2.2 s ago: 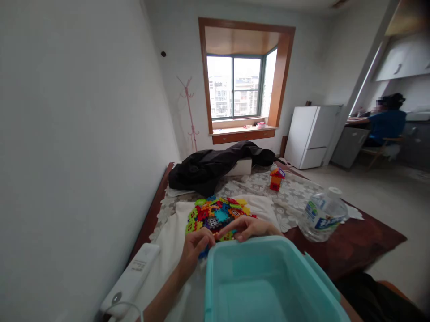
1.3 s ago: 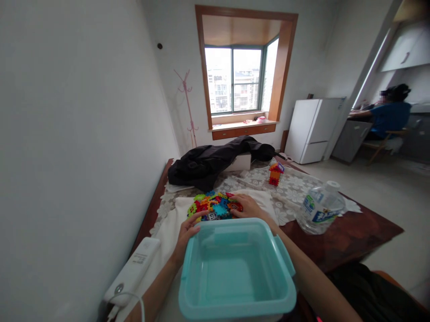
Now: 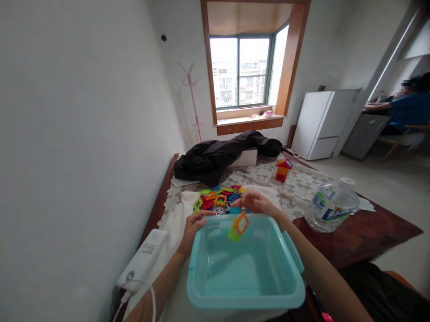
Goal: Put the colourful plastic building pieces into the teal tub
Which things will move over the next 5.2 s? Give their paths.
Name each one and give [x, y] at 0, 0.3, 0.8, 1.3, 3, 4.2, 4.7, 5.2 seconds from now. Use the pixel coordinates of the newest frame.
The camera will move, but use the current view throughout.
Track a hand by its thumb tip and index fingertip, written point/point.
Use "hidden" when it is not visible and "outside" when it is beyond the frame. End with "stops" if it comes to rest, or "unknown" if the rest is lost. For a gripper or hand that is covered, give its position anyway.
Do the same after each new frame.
lime green building piece: [234, 233] [225, 252] stops
orange piece with arched window: [241, 223] [221, 281] [221, 281] [221, 281] [221, 281] hidden hidden hidden
dark blue window piece: hidden hidden hidden [236, 196] [263, 264] stops
right hand: [251, 196]/[243, 196] [236, 202]/[233, 193] [239, 203]/[234, 202] [242, 194]/[238, 192] unknown

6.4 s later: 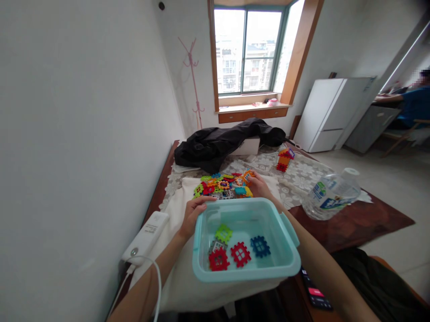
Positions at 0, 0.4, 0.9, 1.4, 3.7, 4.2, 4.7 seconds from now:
light blue cut-out piece: [240, 191] [219, 263] stops
orange piece with white grid window: [247, 178] [253, 266] stops
yellow toothed building piece: hidden [246, 182] [247, 183] [251, 190] [219, 240] stops
light blue square piece: hidden hidden hidden [254, 180] [236, 262] stops
yellow square building piece: hidden hidden hidden hidden [246, 179] [253, 234] [253, 234]
right hand: [247, 177]/[245, 176] [239, 185]/[240, 176] [243, 185]/[242, 181] [254, 180]/[251, 174] [248, 175]/[246, 175] [240, 181]/[237, 184] [241, 187]/[239, 184]

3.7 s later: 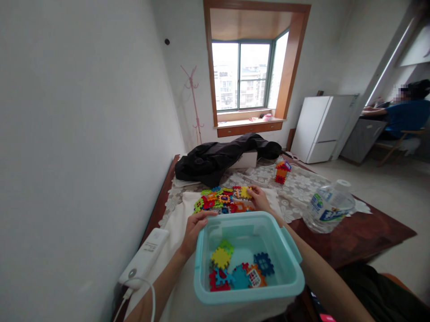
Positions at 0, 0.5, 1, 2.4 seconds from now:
yellow square building piece: [246, 192] [254, 248] stops
orange frame building piece: hidden hidden [241, 200] [230, 266]
red frame building piece: [239, 207] [239, 207] [237, 204] [251, 264]
right hand: [247, 187]/[246, 188] [240, 194]/[237, 197] [241, 200]/[239, 196] [249, 210]/[249, 208]

